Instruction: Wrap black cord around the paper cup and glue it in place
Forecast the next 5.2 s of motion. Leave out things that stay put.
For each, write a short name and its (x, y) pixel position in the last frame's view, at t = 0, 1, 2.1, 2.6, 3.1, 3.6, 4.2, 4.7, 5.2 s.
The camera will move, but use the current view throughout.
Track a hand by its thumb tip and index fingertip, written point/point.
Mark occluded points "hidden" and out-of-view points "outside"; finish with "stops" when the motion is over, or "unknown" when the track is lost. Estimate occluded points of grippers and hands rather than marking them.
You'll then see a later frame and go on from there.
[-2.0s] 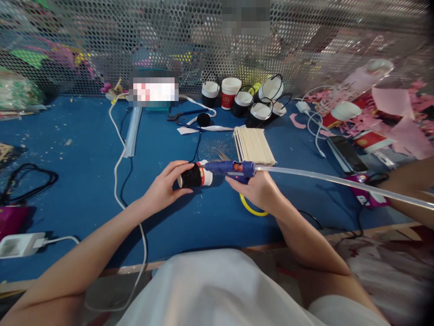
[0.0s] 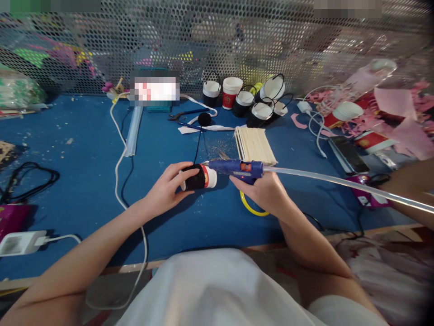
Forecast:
cord-wrapped paper cup: (199, 177) (198, 177) (196, 175) (201, 179) (196, 175) (197, 175) (201, 186) (200, 185) (204, 190)
blue hot glue gun: (241, 168) (240, 170) (241, 173) (238, 169) (251, 144) (251, 141) (256, 145) stops
black cord: (199, 145) (199, 145) (199, 145) (199, 145) (199, 145) (199, 145) (201, 148) (217, 149) (211, 152)
left hand: (192, 189)/(199, 172) (192, 190)/(196, 170) (194, 190)/(194, 165) (193, 191)/(200, 174) (192, 188)/(193, 165) (192, 190)/(194, 167) (194, 198)/(205, 185) (195, 194)/(196, 170) (196, 202)/(201, 177)
right hand: (234, 179)/(236, 171) (234, 179)/(236, 178) (236, 181)/(237, 181) (232, 178)/(235, 175) (249, 156)/(251, 157) (254, 148)/(260, 147) (194, 166)/(199, 174) (216, 149)/(219, 153) (210, 152)/(214, 157)

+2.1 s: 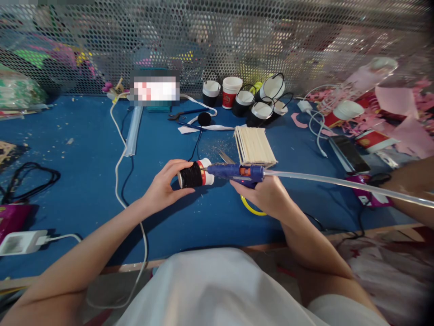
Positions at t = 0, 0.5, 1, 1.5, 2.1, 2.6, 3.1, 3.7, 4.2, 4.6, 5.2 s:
cord-wrapped paper cup: (196, 175) (200, 178) (196, 174) (197, 175) (201, 185) (200, 185) (204, 190) (205, 188) (204, 185) (204, 184) (206, 190)
blue hot glue gun: (241, 173) (238, 169) (251, 144) (251, 140) (256, 144) stops
black cord: (197, 144) (197, 144) (197, 144) (197, 144) (201, 148) (216, 149) (211, 152) (207, 156) (206, 156) (206, 156) (203, 156)
left hand: (193, 189)/(194, 165) (193, 190)/(200, 174) (192, 188)/(193, 165) (192, 190)/(194, 166) (194, 197)/(205, 185) (195, 194)/(196, 170) (196, 202)/(201, 177) (196, 203)/(202, 180) (195, 199)/(200, 181) (195, 197)/(200, 178) (197, 202)/(206, 174)
right hand: (236, 181)/(237, 181) (232, 177)/(235, 175) (249, 155)/(251, 156) (254, 147)/(260, 146) (194, 166)/(199, 174) (216, 148)/(219, 152) (210, 151)/(213, 157) (206, 163)/(208, 166) (205, 163)/(207, 167) (205, 163)/(208, 167) (202, 163)/(204, 165)

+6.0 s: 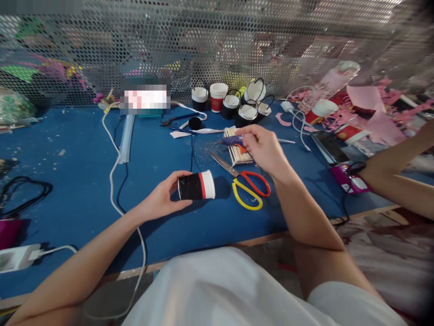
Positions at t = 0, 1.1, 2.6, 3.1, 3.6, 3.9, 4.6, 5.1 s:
cord-wrapped paper cup: (196, 187) (189, 175) (189, 175) (188, 173) (188, 174) (185, 172) (193, 179) (186, 173)
blue hot glue gun: (237, 141) (235, 149) (224, 167) (226, 169) (226, 170) (226, 172) (226, 168) (227, 172)
left hand: (191, 202)/(192, 176) (183, 190)/(184, 169) (185, 189)/(187, 171) (185, 189)/(185, 168) (186, 189)/(184, 167) (184, 186)/(180, 165) (186, 193)/(191, 177) (185, 187)/(181, 165)
right hand: (247, 135)/(235, 134) (231, 165)/(232, 163) (222, 177)/(223, 177) (224, 178)/(223, 180) (224, 179)/(224, 180) (225, 180)/(225, 184) (224, 176)/(223, 176) (225, 180)/(225, 181)

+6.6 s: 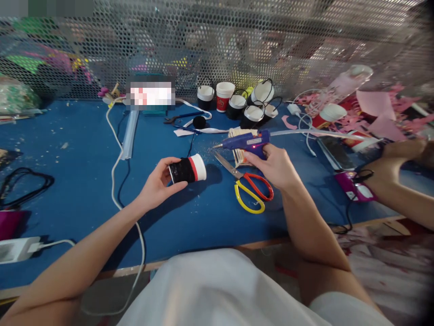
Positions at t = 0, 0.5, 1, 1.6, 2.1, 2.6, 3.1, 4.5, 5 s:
cord-wrapped paper cup: (188, 170) (189, 172) (200, 188) (200, 189) (202, 189) (201, 187) (201, 186) (197, 187) (203, 198)
black cord: (191, 143) (191, 143) (196, 157) (213, 152) (207, 157) (204, 159) (204, 157) (197, 156) (196, 157)
left hand: (186, 184)/(180, 163) (187, 186)/(183, 164) (192, 200)/(199, 185) (195, 202)/(196, 177) (194, 205)/(199, 179) (193, 198)/(197, 178) (193, 201)/(195, 174) (194, 197)/(192, 177) (198, 209)/(204, 186)
right hand: (245, 154)/(248, 154) (250, 147)/(256, 144) (194, 166)/(196, 172) (209, 151)/(214, 159) (202, 159)/(209, 166) (199, 162)/(207, 169) (199, 162)/(207, 169) (196, 167)/(201, 171) (192, 171)/(194, 174)

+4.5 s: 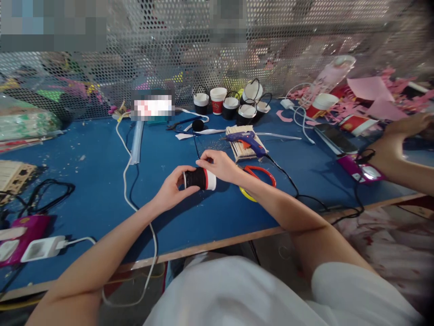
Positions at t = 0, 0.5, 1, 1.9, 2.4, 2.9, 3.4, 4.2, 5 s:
cord-wrapped paper cup: (200, 179) (206, 189) (198, 176) (194, 175) (194, 174) (194, 174) (191, 171) (191, 171) (195, 173)
blue hot glue gun: (245, 139) (245, 139) (244, 138) (226, 160) (225, 163) (226, 164) (229, 171) (230, 172) (228, 165)
left hand: (198, 189)/(195, 172) (202, 199)/(206, 178) (196, 187)/(194, 166) (192, 184)/(193, 168) (193, 184)/(193, 168) (193, 184)/(192, 168) (193, 182)/(190, 165) (193, 181)/(189, 164) (192, 182)/(195, 170)
right hand: (197, 161)/(202, 166) (193, 165)/(197, 169) (249, 147)/(249, 144) (221, 169)/(224, 170) (219, 172)/(226, 176) (221, 172)/(222, 172) (223, 178)/(226, 178) (223, 181)/(226, 181) (222, 173)/(220, 167)

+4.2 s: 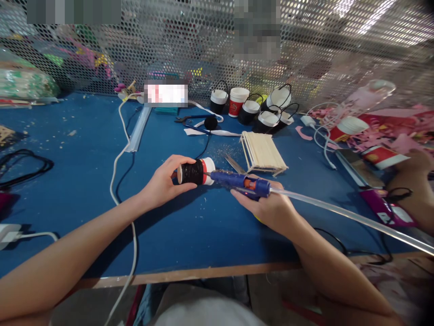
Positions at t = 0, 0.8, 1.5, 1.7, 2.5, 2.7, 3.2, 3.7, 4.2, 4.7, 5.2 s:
cord-wrapped paper cup: (197, 172) (200, 176) (194, 170) (194, 169) (194, 168) (195, 170) (211, 188) (206, 195) (210, 203) (213, 202) (210, 200)
blue hot glue gun: (245, 184) (244, 175) (243, 185) (243, 185) (264, 142) (260, 146) (271, 152) stops
black cord: (206, 145) (206, 145) (206, 145) (206, 145) (206, 145) (206, 145) (206, 145) (227, 157) (222, 161) (219, 165) (215, 165)
left hand: (196, 185)/(195, 163) (195, 187)/(201, 172) (195, 181)/(191, 160) (195, 180)/(190, 159) (195, 180)/(190, 159) (195, 182)/(191, 160) (203, 202)/(213, 182) (202, 207)/(205, 177) (205, 219)/(209, 188) (206, 220)/(213, 193) (206, 210)/(207, 181)
right hand: (234, 193)/(237, 194) (235, 183)/(232, 175) (233, 191)/(239, 196) (232, 192)/(239, 196) (263, 146)/(270, 151) (262, 150)/(268, 154) (218, 157)/(212, 176) (230, 152)/(233, 163) (221, 158)/(229, 167) (215, 166)/(220, 175) (212, 169)/(220, 178)

